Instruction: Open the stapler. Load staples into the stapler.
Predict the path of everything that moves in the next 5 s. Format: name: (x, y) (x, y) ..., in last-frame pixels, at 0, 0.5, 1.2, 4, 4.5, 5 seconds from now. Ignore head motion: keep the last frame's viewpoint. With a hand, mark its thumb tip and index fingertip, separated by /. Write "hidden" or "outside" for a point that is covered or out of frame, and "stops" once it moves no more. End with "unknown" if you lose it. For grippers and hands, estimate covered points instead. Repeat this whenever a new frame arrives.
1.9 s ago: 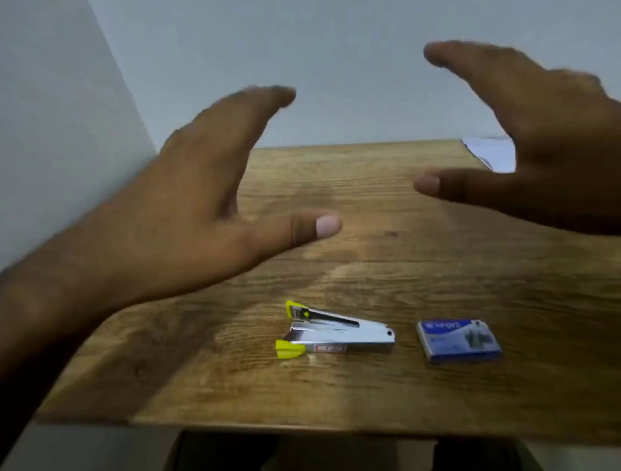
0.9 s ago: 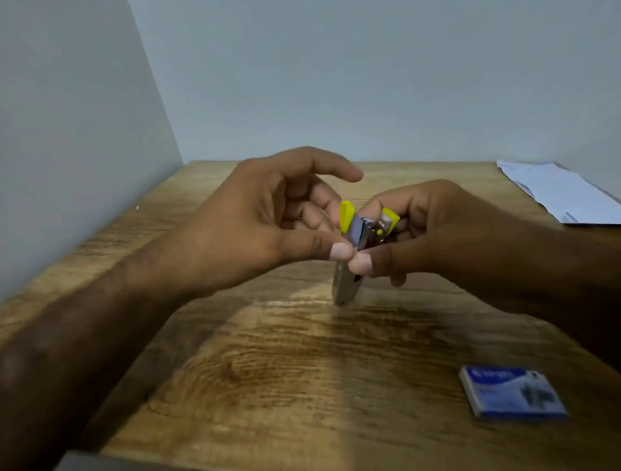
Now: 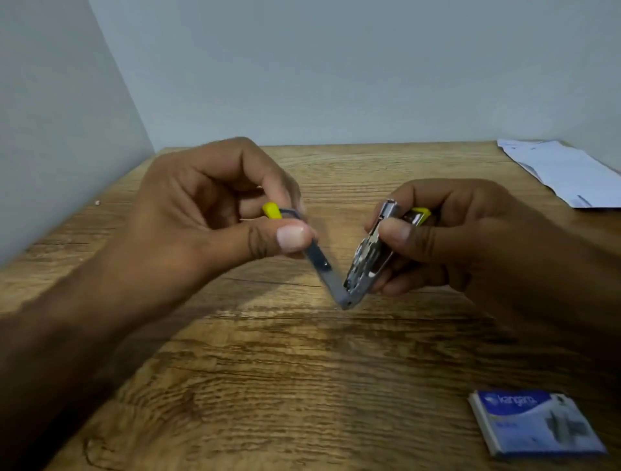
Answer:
silver stapler with yellow tips: (354, 272) (312, 291) (338, 298) (343, 251) (365, 229) (387, 205)
left hand: (307, 234)/(283, 212) (251, 321)/(272, 281) (362, 315)/(372, 276) (344, 255)/(357, 248) unknown
right hand: (387, 238)/(374, 239) (372, 298)/(367, 270) (399, 319)/(371, 288) (388, 221)/(386, 181) (375, 266)/(369, 257) (390, 230)/(374, 229)

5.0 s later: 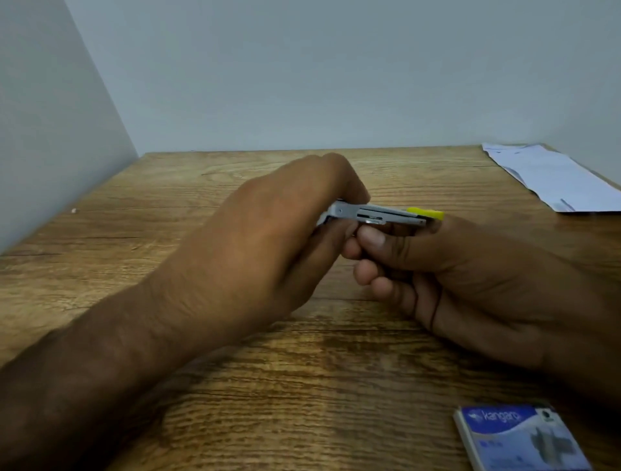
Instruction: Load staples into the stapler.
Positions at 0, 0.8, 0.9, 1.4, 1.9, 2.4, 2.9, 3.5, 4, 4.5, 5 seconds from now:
silver stapler with yellow tips: (361, 214) (368, 203) (379, 205) (365, 194) (302, 290) (308, 297) (323, 314) (357, 304) stops
blue staple box: (521, 440) (521, 440) (521, 440) (521, 440) (521, 440) (521, 440) (521, 440) (521, 440) (520, 442) (472, 408) (500, 410)
short strip of staples: hidden (359, 215) (359, 219) (359, 238) (358, 291) (369, 323) outside outside hidden hidden hidden
left hand: (359, 220)/(369, 212) (336, 208)/(365, 179) (338, 208)/(367, 180) (329, 196)/(351, 175) (313, 271)/(326, 297) (307, 266)/(336, 289) (357, 305)/(359, 310) outside/(559, 416) outside/(511, 436) (485, 464)/(470, 392) (417, 470)/(415, 394)
right hand: (368, 238)/(351, 238) (379, 218)/(349, 209) (381, 219)/(353, 207) (372, 249)/(344, 235) (368, 287)/(340, 290) (385, 322)/(355, 310) outside outside outside/(553, 426) (498, 443)/(486, 388) (538, 428)/(520, 392)

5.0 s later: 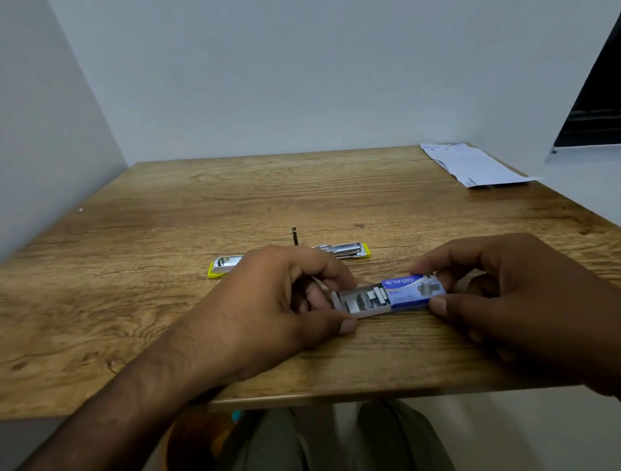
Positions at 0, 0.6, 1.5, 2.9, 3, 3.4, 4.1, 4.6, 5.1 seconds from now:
silver stapler with yellow tips: (325, 251) (325, 251) (325, 251) (325, 251) (325, 251) (325, 251) (304, 254) (295, 253) (295, 253)
blue staple box: (408, 292) (390, 288) (374, 289) (380, 299) stops
short strip of staples: hidden hidden hidden (401, 274) (398, 273) (389, 276) (319, 216) (317, 245) (314, 246)
left hand: (357, 326)/(355, 287) (344, 323)/(338, 305) (340, 319)/(335, 301) (362, 311)/(363, 294) (362, 315)/(361, 285) (362, 314)/(362, 284) (309, 269)/(303, 243) (304, 259)/(294, 253) (304, 257)/(297, 250)
right hand: (430, 299)/(414, 274) (338, 301)/(326, 299) (332, 282)/(335, 281) (391, 299)/(380, 270) (391, 307)/(374, 271) (378, 309)/(362, 270) (320, 223)/(313, 213) (320, 249)/(315, 238) (316, 254)/(312, 241)

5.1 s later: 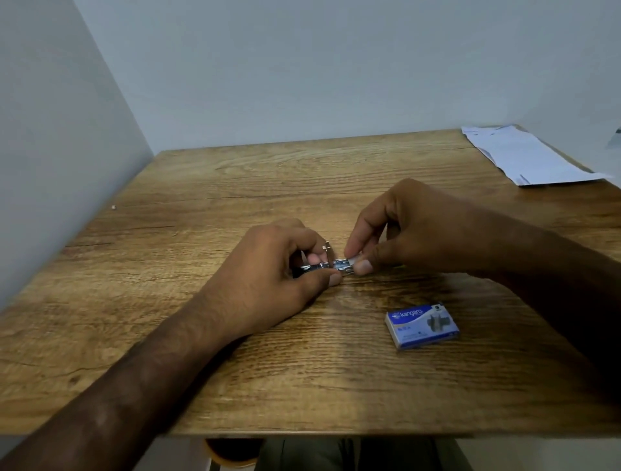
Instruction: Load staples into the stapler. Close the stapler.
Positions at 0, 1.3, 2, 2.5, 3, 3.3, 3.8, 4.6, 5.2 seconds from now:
silver stapler with yellow tips: (330, 265) (323, 252) (322, 252) (323, 253) (330, 252) (342, 252) (337, 254) (309, 245) (328, 183)
short strip of staples: (351, 261) (339, 243) (341, 241) (350, 238) (357, 239) (357, 239) hidden hidden hidden
left hand: (340, 273)/(334, 264) (321, 257)/(316, 251) (320, 256)/(313, 253) (322, 257)/(318, 251) (320, 244)/(315, 237) (338, 241)/(341, 237) (340, 245)/(341, 242) (301, 226)/(284, 227) (328, 178)/(328, 178)
right hand: (353, 270)/(349, 256) (375, 248)/(348, 243) (379, 253)/(348, 237) (380, 241)/(352, 242) (376, 246)/(361, 232) (371, 247)/(359, 234) (371, 245)/(358, 232) (367, 218)/(353, 209) (343, 165)/(342, 140)

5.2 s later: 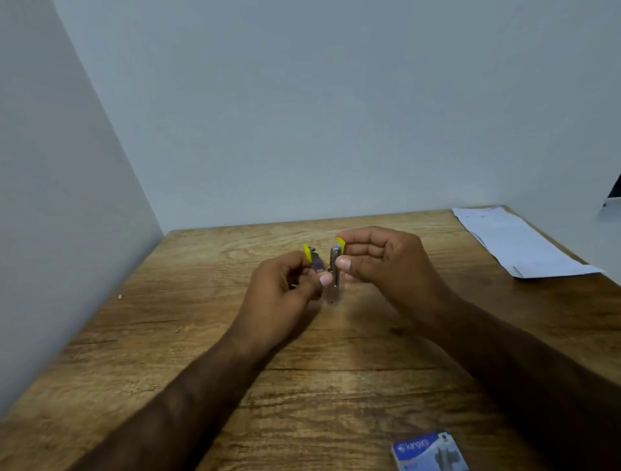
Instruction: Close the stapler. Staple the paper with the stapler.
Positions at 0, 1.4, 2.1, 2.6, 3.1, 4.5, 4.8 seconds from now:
silver stapler with yellow tips: (328, 270) (327, 271) (315, 316) (310, 349) stops
white paper: (514, 243) (514, 243) (514, 243) (514, 243) (508, 238) (350, 263) (348, 263)
left hand: (328, 277)/(327, 275) (326, 271)/(328, 262) (334, 327)/(300, 311) (312, 258)/(289, 271) (481, 280)/(468, 282) (349, 289)/(351, 292) (352, 296)/(352, 295)
right hand: (341, 265)/(339, 241) (340, 278)/(338, 233) (333, 330)/(313, 314) (326, 328)/(319, 299) (537, 295)/(515, 251) (382, 291)/(367, 282) (378, 289)/(362, 285)

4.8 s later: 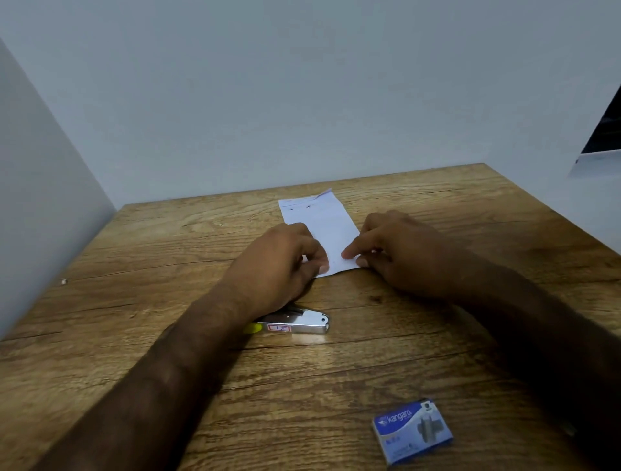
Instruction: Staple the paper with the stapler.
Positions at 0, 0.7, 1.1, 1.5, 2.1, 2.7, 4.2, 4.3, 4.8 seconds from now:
silver stapler with yellow tips: (287, 321) (287, 332) (370, 194) (378, 250) (365, 256) (364, 255) (307, 328) (302, 353) (311, 375)
white paper: (323, 230) (312, 226) (309, 225) (302, 219) (324, 213) (312, 211) (308, 219) (308, 220) (300, 212)
left hand: (327, 266)/(327, 265) (320, 265)/(326, 261) (324, 257)/(321, 261) (328, 247)/(319, 253) (330, 255)/(334, 249) (321, 247)/(322, 249) (298, 250)/(311, 244) (301, 251)/(313, 243) (313, 264)/(314, 268)
right hand: (355, 257)/(338, 253) (299, 339)/(314, 321) (377, 225)/(341, 207) (339, 238)/(329, 233) (338, 212)/(340, 263) (337, 212)/(343, 260) (279, 373)/(285, 316) (270, 407)/(281, 339) (291, 274)/(295, 251)

